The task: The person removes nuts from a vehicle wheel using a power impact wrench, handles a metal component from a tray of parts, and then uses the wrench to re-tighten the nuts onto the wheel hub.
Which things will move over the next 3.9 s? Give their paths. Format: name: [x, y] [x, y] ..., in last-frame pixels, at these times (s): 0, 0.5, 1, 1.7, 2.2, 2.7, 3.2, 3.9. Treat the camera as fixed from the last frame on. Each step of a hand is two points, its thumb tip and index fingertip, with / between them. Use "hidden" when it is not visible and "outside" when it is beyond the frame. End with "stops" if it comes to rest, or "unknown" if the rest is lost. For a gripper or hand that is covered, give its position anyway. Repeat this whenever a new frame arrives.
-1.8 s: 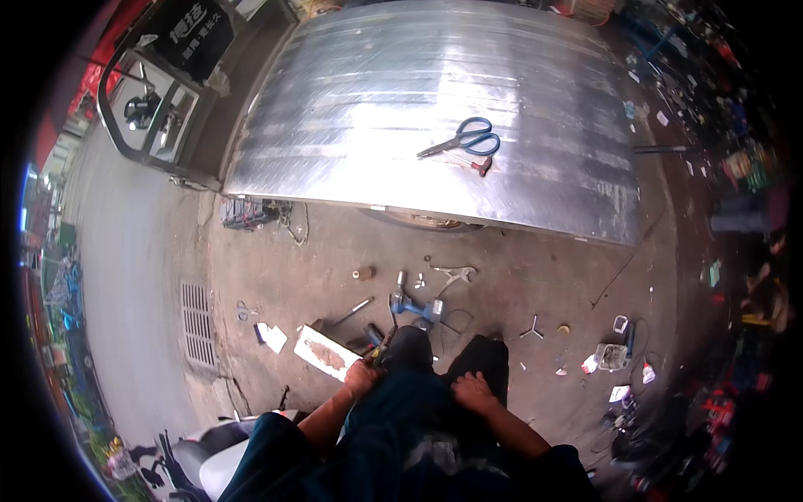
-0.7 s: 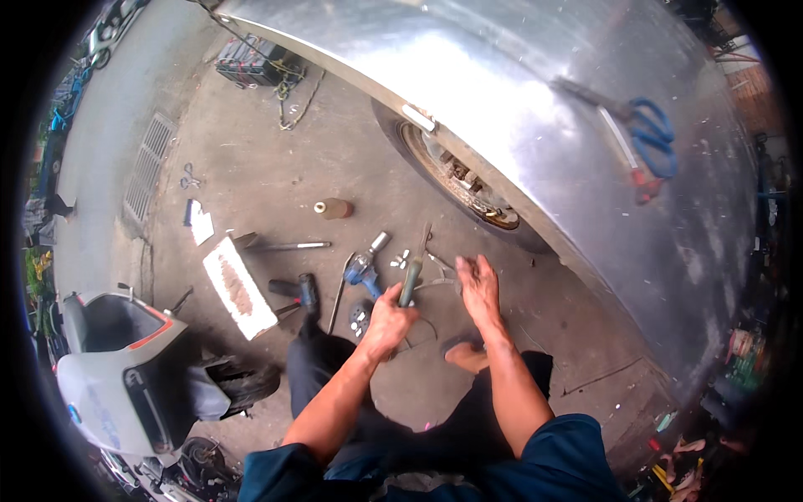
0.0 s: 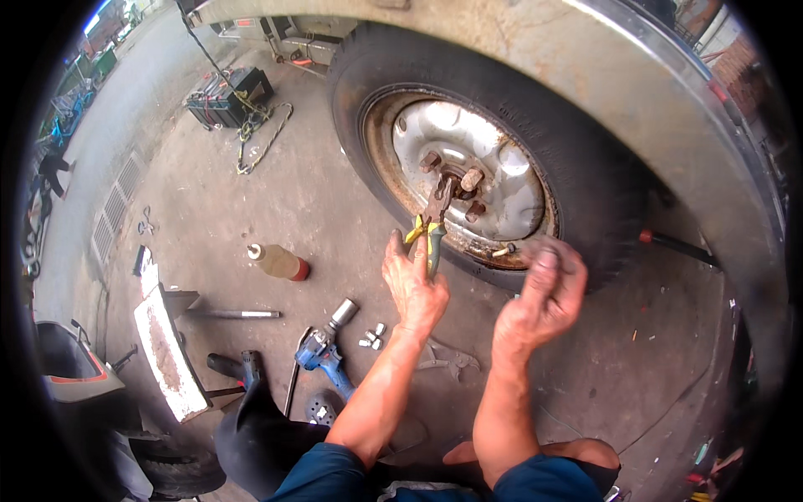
yellow-handled pliers: [430, 223] [439, 209] [435, 206] [410, 367] [415, 381] [420, 395] stops
blue cordless impact wrench: [321, 351] [321, 351] [321, 351] [321, 351] [322, 358] [325, 357] [352, 295] [353, 290]
left hand: [434, 277]/[423, 236] [441, 255]/[434, 224] [401, 259]/[394, 249] [385, 382]/[397, 371] [325, 380]/[325, 377] [343, 378]/[336, 355] [371, 321]/[371, 300] [375, 318]/[380, 299]
right hand: [550, 254]/[546, 244] [656, 242]/[660, 231] [625, 227]/[644, 217] [634, 234]/[641, 229] [345, 309]/[361, 292] [351, 308]/[364, 303] [431, 228]/[420, 225] [412, 215]/[408, 215]

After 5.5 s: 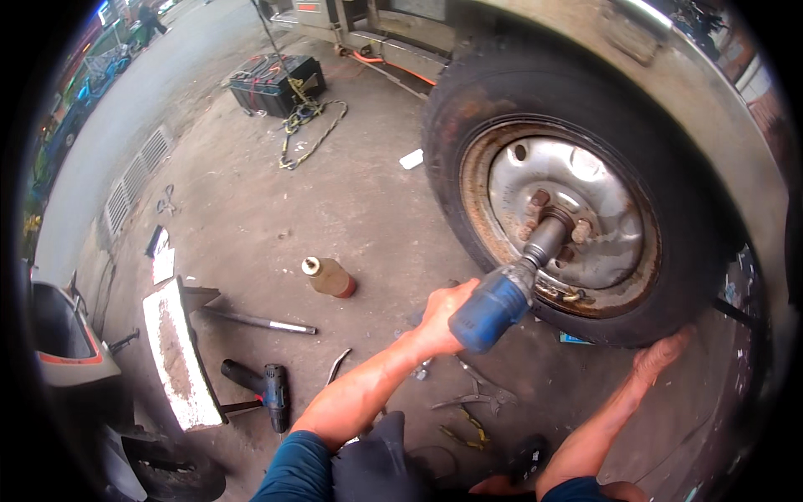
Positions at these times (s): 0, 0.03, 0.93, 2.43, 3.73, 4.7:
blue cordless impact wrench: [499, 302] [498, 302] [467, 291] [391, 405] stops
plastic oil squeeze bottle: [330, 277] [330, 277] [330, 277] [330, 277] hidden [162, 43]
left hand: [490, 320]/[489, 296] [490, 320]/[489, 295] [481, 323]/[480, 310] [333, 314]/[299, 284] unknown
right hand: [688, 332]/[685, 302] [688, 330]/[684, 302] [658, 342]/[664, 330] [479, 335]/[492, 325] [504, 66]/[530, 32] [306, 35]/outside

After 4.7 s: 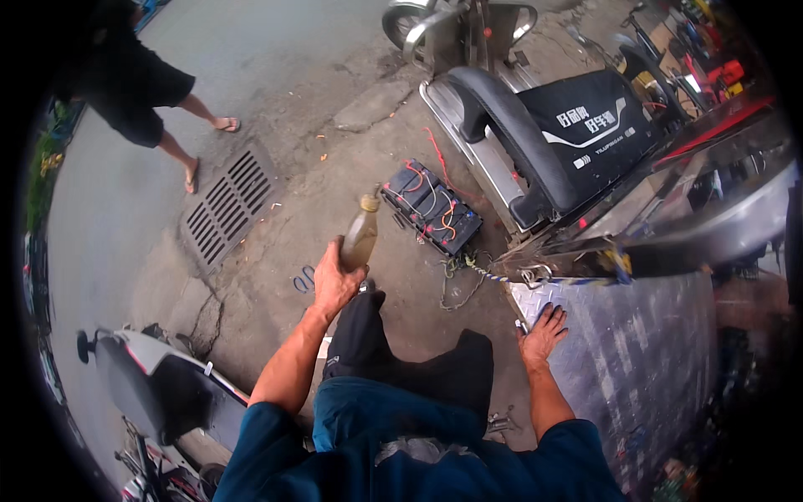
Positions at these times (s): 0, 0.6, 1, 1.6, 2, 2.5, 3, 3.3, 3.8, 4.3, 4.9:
plastic oil squeeze bottle: [359, 241] [472, 237] [487, 242] [487, 240] [485, 242] [485, 241] [483, 247] [484, 248] [484, 248] [474, 248] [446, 275]
left hand: [364, 269]/[343, 241] [456, 243]/[461, 231] [473, 247]/[480, 233] [471, 242]/[475, 232] [471, 244]/[474, 235] [471, 245]/[474, 235] [472, 250]/[474, 242] [472, 253]/[474, 244] [472, 253]/[475, 245] [464, 264]/[462, 249] [441, 283]/[450, 263]
right hand: [521, 330]/[553, 305] [530, 340]/[555, 335] [532, 341]/[555, 333] [530, 330]/[558, 325] [528, 325]/[556, 318] unknown

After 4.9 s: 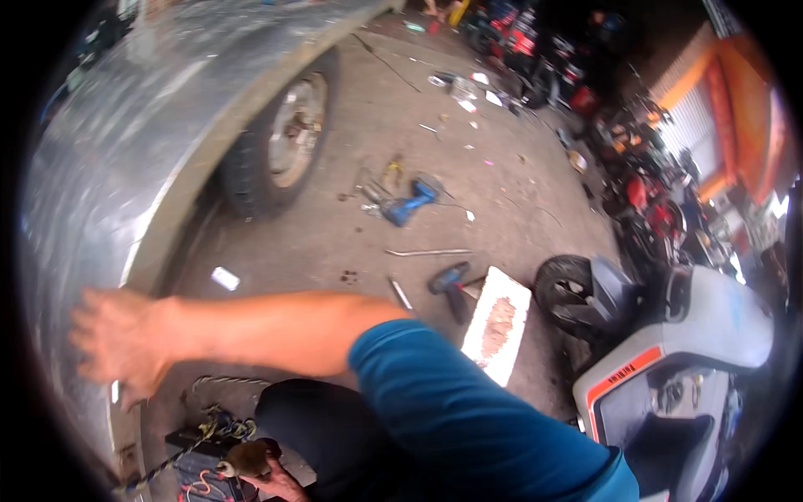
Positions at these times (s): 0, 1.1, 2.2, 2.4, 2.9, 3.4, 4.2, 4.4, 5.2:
plastic oil squeeze bottle: [251, 458] [263, 351] [315, 365] [315, 365] [315, 376] [508, 147] [653, 191] [630, 149] outside
left hand: [266, 452]/[237, 455] [267, 355]/[250, 349] [110, 377]/[81, 326] [141, 307]/[109, 245] [84, 329]/[40, 267] [148, 352]/[114, 294] [348, 43]/[326, 50] [385, 22]/[361, 16] [391, 37]/[352, 39]
right hand: [133, 403]/[91, 363] [127, 395]/[100, 357] [299, 473]/[307, 447] [376, 468]/[385, 474] [341, 377]/[343, 389] [469, 199]/[489, 193] [633, 232]/[656, 244] [605, 185]/[629, 195] outside

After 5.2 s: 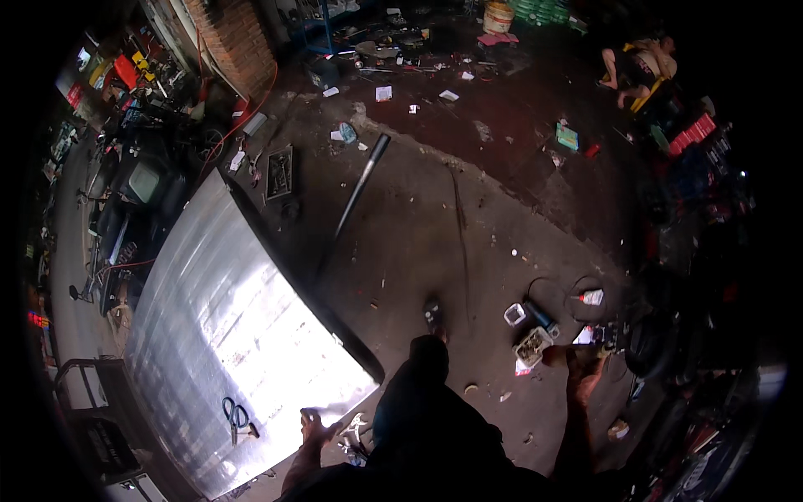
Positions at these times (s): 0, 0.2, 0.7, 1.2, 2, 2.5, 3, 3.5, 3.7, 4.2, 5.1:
plastic oil squeeze bottle: [571, 356] [575, 335] [597, 234] [510, 53] [346, 3] outside outside hidden hidden hidden hidden
left hand: [341, 421]/[313, 404] [341, 391]/[326, 385] [401, 217]/[385, 219] [396, 196]/[383, 209] [340, 119]/[340, 129] [355, 110]/[355, 115] [391, 65]/[394, 72] [371, 42]/[376, 51] [385, 41]/[392, 50] [414, 40]/[418, 44] [359, 87]/[360, 91]
right hand: [570, 357]/[593, 342] [579, 327]/[604, 318] [594, 230]/[617, 229] [502, 46]/[509, 37] [338, 2]/outside outside outside outside [277, 19]/[278, 19] [319, 32]/[321, 33] [416, 37]/[419, 38]

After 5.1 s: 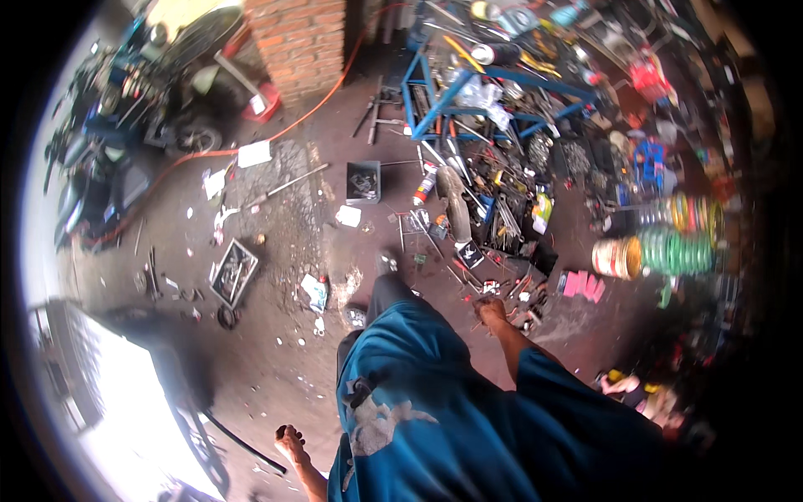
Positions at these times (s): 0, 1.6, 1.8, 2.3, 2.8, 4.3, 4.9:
left hand: [290, 427]/[291, 425] [350, 192]/[349, 191] [375, 213]/[371, 210] [403, 238]/[397, 229] [402, 224]/[405, 213] [431, 150]/[430, 141] [443, 99]/[440, 92]
right hand: [475, 300]/[477, 303] [398, 380]/[394, 381] [420, 369]/[417, 370] [456, 307]/[459, 311] [447, 291]/[451, 299] [458, 287]/[464, 293] [446, 258]/[447, 263]

